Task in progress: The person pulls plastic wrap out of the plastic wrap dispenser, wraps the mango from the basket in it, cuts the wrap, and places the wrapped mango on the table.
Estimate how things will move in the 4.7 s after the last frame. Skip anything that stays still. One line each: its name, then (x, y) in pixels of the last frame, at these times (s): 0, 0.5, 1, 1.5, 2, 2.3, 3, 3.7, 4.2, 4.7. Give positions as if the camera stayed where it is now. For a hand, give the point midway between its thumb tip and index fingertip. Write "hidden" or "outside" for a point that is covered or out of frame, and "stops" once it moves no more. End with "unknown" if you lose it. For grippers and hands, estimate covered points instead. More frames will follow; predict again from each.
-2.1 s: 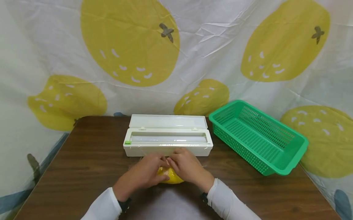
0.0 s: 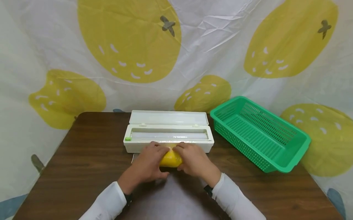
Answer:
left hand: (168, 158) (166, 155) (163, 155) (163, 154) (165, 154) (165, 154) (162, 153) stops

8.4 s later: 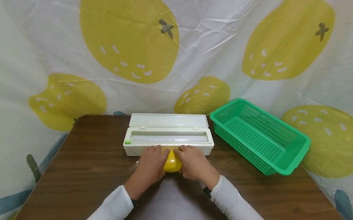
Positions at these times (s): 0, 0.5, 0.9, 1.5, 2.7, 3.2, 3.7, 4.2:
left hand: (164, 159) (162, 160) (162, 160) (164, 156) (164, 159) (162, 157) (163, 153) (163, 151)
right hand: (176, 158) (173, 158) (173, 160) (173, 157) (171, 154) (172, 154) (171, 157) (172, 149)

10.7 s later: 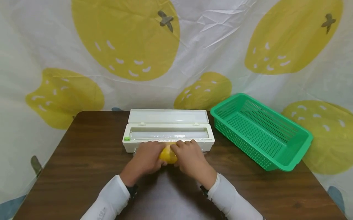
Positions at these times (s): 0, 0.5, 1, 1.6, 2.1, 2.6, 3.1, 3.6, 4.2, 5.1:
right hand: (173, 153) (173, 153) (171, 152) (170, 153) (171, 147) (174, 150) (174, 151) (174, 152) (174, 154) (173, 155)

